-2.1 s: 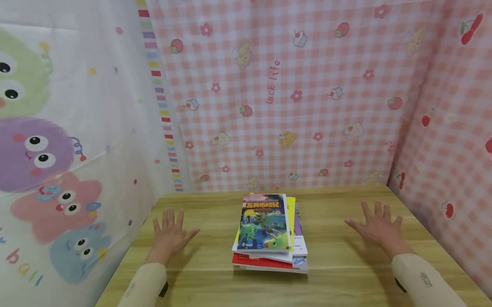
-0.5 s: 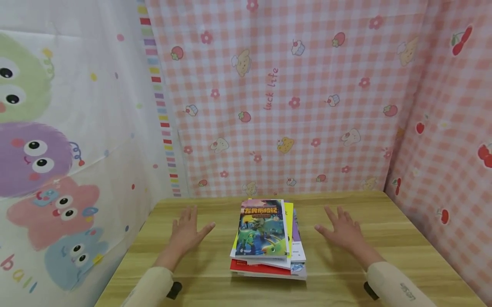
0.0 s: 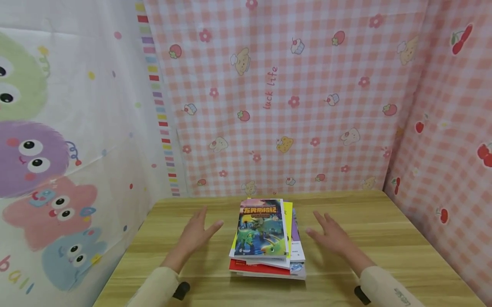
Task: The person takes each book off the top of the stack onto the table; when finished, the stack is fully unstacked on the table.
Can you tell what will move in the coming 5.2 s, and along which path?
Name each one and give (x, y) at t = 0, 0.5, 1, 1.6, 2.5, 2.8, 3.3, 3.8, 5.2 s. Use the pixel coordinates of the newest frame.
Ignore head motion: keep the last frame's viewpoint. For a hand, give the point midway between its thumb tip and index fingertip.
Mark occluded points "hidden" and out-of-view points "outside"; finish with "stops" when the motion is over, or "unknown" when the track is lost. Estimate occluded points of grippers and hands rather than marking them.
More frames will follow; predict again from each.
dark green comic book: (260, 228) (260, 228) (260, 228) (260, 228) (256, 228) (249, 226) (210, 211) (178, 227) (174, 225)
left hand: (214, 210) (223, 212) (233, 220) (240, 231) (239, 231) (230, 229) (193, 220) (166, 230) (182, 212)
right hand: (306, 217) (300, 221) (294, 230) (293, 237) stops

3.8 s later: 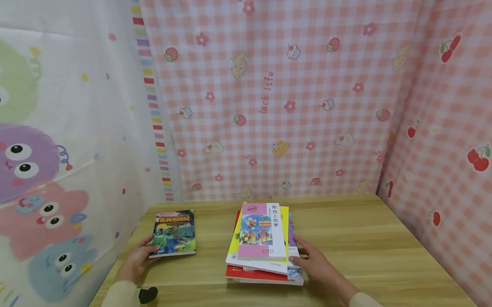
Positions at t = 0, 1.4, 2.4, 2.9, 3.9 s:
pink and white book: (262, 230) (262, 230) (262, 230) (273, 230) (260, 229)
left hand: (160, 236) (177, 217) (236, 229) (240, 234) (233, 232)

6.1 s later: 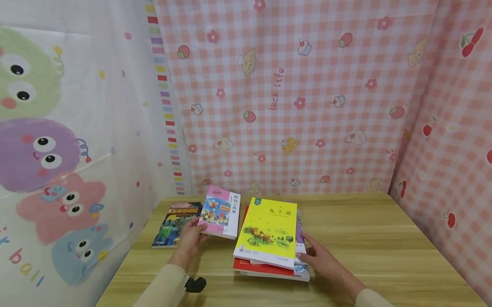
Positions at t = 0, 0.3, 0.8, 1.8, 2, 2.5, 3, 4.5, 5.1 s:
left hand: (205, 218) (205, 222) (205, 223) (213, 217) (217, 217) (230, 221) (237, 228) (246, 228) (243, 228)

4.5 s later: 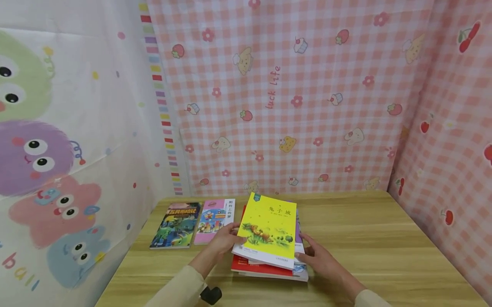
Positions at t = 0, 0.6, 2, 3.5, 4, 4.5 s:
yellow book: (267, 229) (265, 228) (244, 224) hidden hidden (149, 279)
left hand: (244, 228) (241, 228) (220, 227) unknown

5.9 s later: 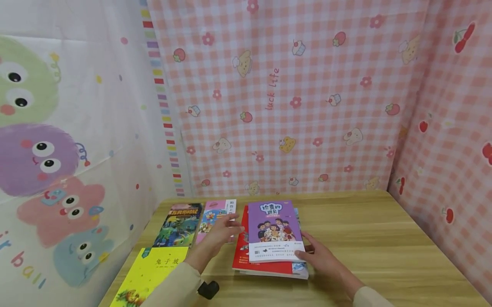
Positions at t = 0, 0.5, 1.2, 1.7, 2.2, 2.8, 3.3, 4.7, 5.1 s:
purple book: (274, 231) (274, 231) (273, 230) (276, 229) (266, 222) (235, 217) (210, 233) hidden (214, 274)
red book: (243, 247) (243, 247) (243, 247) (243, 247) (243, 247) (243, 247) (243, 247) (267, 244) (270, 242)
left hand: (240, 219) (246, 228) (248, 231) (254, 228) (243, 221) (214, 216) (190, 230) unknown
right hand: (294, 237) (294, 237) (293, 238) (295, 239) (294, 240) (287, 242) (287, 244) (292, 242) (292, 242)

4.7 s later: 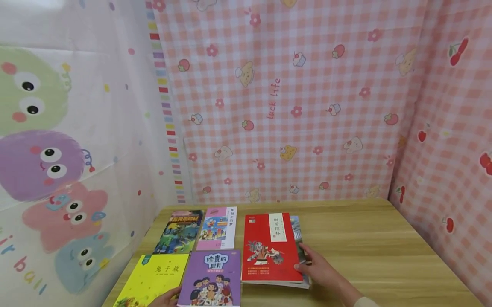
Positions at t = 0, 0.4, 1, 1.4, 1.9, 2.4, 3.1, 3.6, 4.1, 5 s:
red book: (271, 247) (273, 246) (272, 248) (273, 246) (273, 245) (280, 243) (285, 242) (298, 228) (323, 213) (321, 223)
right hand: (293, 250) (293, 249) (293, 247) (293, 246) (294, 246) (298, 247) (310, 243) (324, 230) (347, 220) (345, 216)

